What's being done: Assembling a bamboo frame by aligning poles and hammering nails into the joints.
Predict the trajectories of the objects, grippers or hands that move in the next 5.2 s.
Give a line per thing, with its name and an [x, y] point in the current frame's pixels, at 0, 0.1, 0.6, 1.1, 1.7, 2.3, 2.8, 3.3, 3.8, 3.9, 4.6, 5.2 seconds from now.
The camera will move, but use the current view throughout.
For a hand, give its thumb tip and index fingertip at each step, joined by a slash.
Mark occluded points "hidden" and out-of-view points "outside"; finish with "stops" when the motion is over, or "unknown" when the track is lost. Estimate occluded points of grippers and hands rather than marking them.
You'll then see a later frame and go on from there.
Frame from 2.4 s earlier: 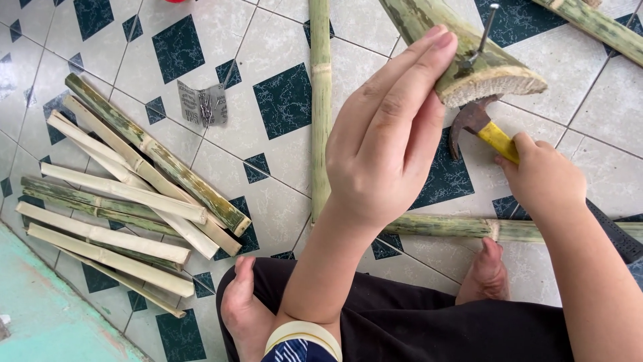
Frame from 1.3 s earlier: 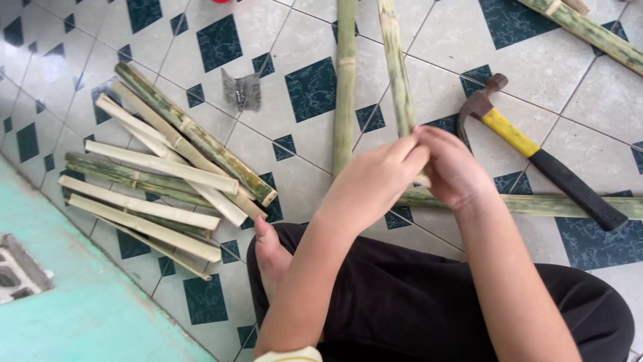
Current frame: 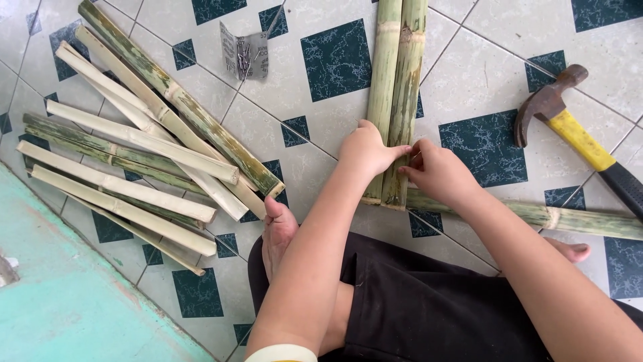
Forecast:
claw hammer with yellow and black handle: [599, 159] [599, 159] [599, 159] [599, 159] [599, 159] [588, 145] [594, 134] [512, 199] [531, 190] [531, 194] [500, 211] [498, 197]
mottled green bamboo slat with nail: [406, 90] [406, 91] [406, 88] [406, 89] [405, 92] [404, 91] [419, 81] [426, 72] [426, 76] stops
left hand: [411, 148]/[367, 138] [408, 147]/[368, 136] [412, 141]/[370, 135] [414, 140]/[370, 136] [413, 141]/[369, 135] [409, 137]/[360, 134] [426, 116]/[374, 109] [441, 97]/[425, 54] [434, 125]/[429, 82] [434, 127]/[429, 86] [426, 123]/[434, 94] [426, 120]/[436, 104]
right hand: [403, 171]/[415, 157] [405, 173]/[415, 157] [394, 171]/[416, 132] [399, 173]/[418, 129] [399, 176]/[418, 133] [578, 157]/[594, 145] [588, 147]/[592, 154] [491, 201]/[515, 204] [494, 195]/[528, 188] [493, 196]/[525, 188] [474, 214]/[497, 212] [485, 209]/[514, 209]

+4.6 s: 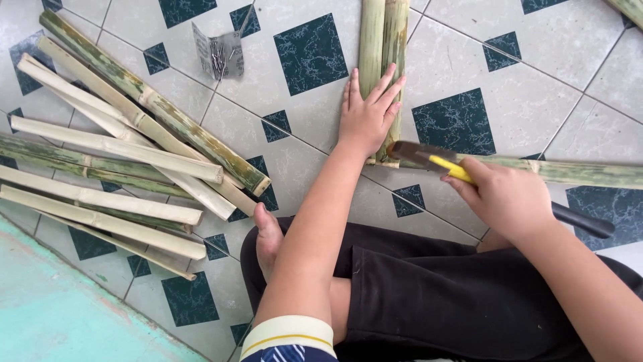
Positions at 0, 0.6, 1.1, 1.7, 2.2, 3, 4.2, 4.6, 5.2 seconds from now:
claw hammer with yellow and black handle: [472, 177] [470, 164] [451, 179] [450, 179] [455, 177] [460, 187] [448, 179] [452, 179] [462, 185]
mottled green bamboo slat with nail: [395, 60] [397, 60] [395, 62] [396, 64] [396, 68] [395, 72] [392, 70] [394, 69] [393, 76]
left hand: [400, 103]/[404, 76] [399, 100]/[407, 86] [396, 103]/[403, 94] [395, 104]/[401, 95] [393, 102]/[402, 96] [391, 105]/[400, 100] [388, 105]/[401, 104] stops
right hand: [450, 182]/[470, 178] [460, 177]/[484, 175] [445, 189]/[462, 180] [445, 190]/[463, 181] [451, 189]/[466, 179] [462, 202]/[474, 192] [450, 195]/[467, 185] [450, 191]/[472, 183] [472, 209]/[477, 188]

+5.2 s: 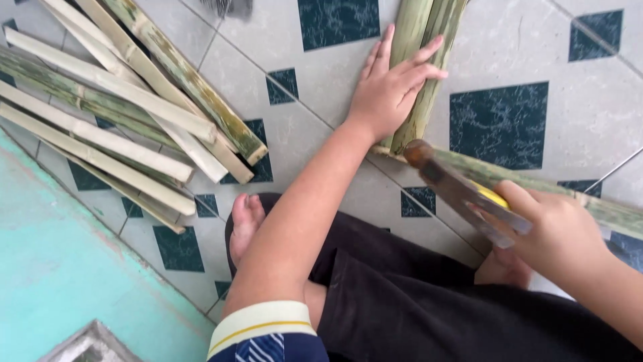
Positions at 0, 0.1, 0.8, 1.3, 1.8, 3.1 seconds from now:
claw hammer with yellow and black handle: [490, 199] [467, 189] [492, 201] [487, 180] [470, 184] [520, 166]
mottled green bamboo slat with nail: [439, 40] [437, 39] [439, 34] [440, 33] [435, 50] [432, 57]
left hand: [424, 82]/[441, 84] [422, 80]/[439, 82] [422, 79]/[439, 83] [414, 76]/[440, 81] [416, 74]/[441, 80] [411, 72]/[442, 76]
right hand: [494, 230]/[508, 208] [466, 203]/[491, 198] [493, 222]/[506, 201] [474, 191]/[511, 205] [465, 200]/[489, 195] [500, 174]/[539, 200]

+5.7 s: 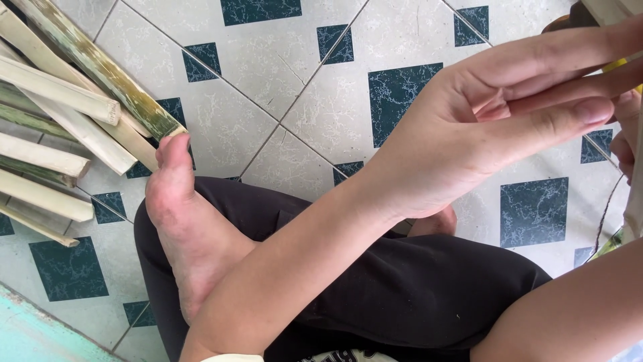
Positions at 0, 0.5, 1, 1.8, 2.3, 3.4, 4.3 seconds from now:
claw hammer with yellow and black handle: hidden hidden [617, 41] [518, 80] [519, 59] [469, 171] [450, 216]
mottled green bamboo slat with nail: hidden hidden outside outside [413, 4] [375, 6] outside
pale green bamboo slat: hidden hidden [609, 51] outside outside outside outside
long green bamboo slat: hidden hidden [584, 26] [523, 162] [514, 176] [537, 219] [480, 186]
left hand: [575, 107]/[594, 40] [582, 141]/[585, 72] [579, 109]/[594, 44] [423, 41]/[411, 33] [375, 40]/[347, 62] [291, 47]/[303, 11] [391, 68]/[336, 7]

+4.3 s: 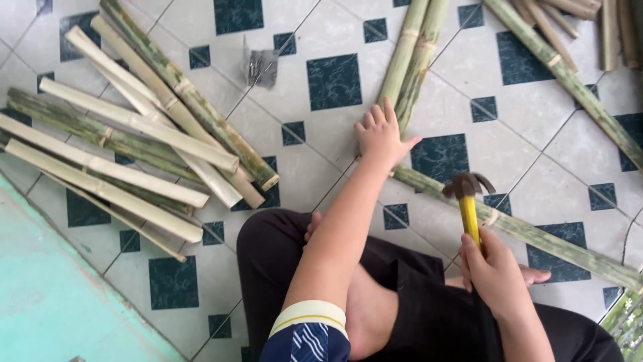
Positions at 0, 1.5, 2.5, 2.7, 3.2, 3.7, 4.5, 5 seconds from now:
claw hammer with yellow and black handle: [471, 229] [546, 234] [538, 207] [537, 206] [554, 215] [491, 269] stops
mottled green bamboo slat with nail: [420, 62] [446, 107] [461, 121] [460, 123] [459, 125] [455, 130] [451, 137] [448, 142]
pale green bamboo slat: [401, 58] [433, 97] [444, 131] stops
long green bamboo slat: [497, 219] [555, 225] [554, 232] stops
left hand: [423, 135]/[385, 99] [474, 178]/[458, 159] [465, 177]/[435, 137] [465, 177]/[436, 136] [461, 165]/[439, 136] [453, 163]/[454, 141] stops
right hand: [464, 236]/[466, 252] [543, 243]/[556, 239] [530, 214]/[549, 210] [530, 214]/[549, 208] [543, 219]/[560, 221] [493, 285]/[515, 293] [477, 276]/[495, 289] [476, 270]/[489, 280]

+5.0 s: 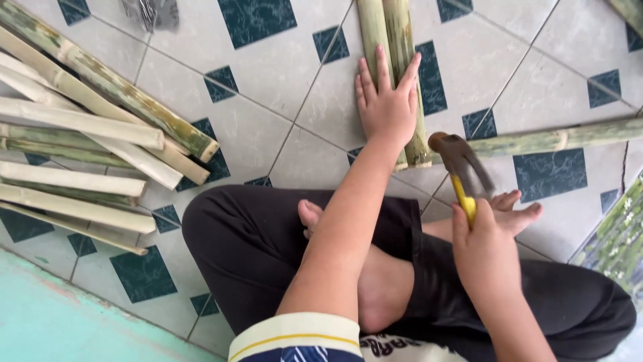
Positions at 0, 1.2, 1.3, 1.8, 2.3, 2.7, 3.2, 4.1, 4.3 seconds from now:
claw hammer with yellow and black handle: [465, 204] [474, 199] [478, 209] [476, 204] [464, 205] [459, 214] [480, 211] [480, 250] [536, 311]
mottled green bamboo slat with nail: [403, 55] [403, 55] [405, 62] [403, 58] [405, 70] [405, 62] [404, 58] [406, 56] [404, 50]
left hand: [412, 83]/[416, 53] [413, 88]/[418, 57] [413, 87]/[419, 57] [412, 85]/[418, 55] [412, 85]/[418, 58] [408, 83]/[415, 59] [410, 83]/[417, 60] [438, 102]/[425, 66] [428, 109]/[421, 71]
right hand: [450, 209]/[467, 216] [466, 213]/[470, 226] [462, 214]/[467, 223] [463, 212]/[467, 226] [454, 212]/[461, 229] [454, 215]/[449, 240] [470, 225]/[469, 240] [471, 263]/[471, 284] [527, 319]/[512, 328]

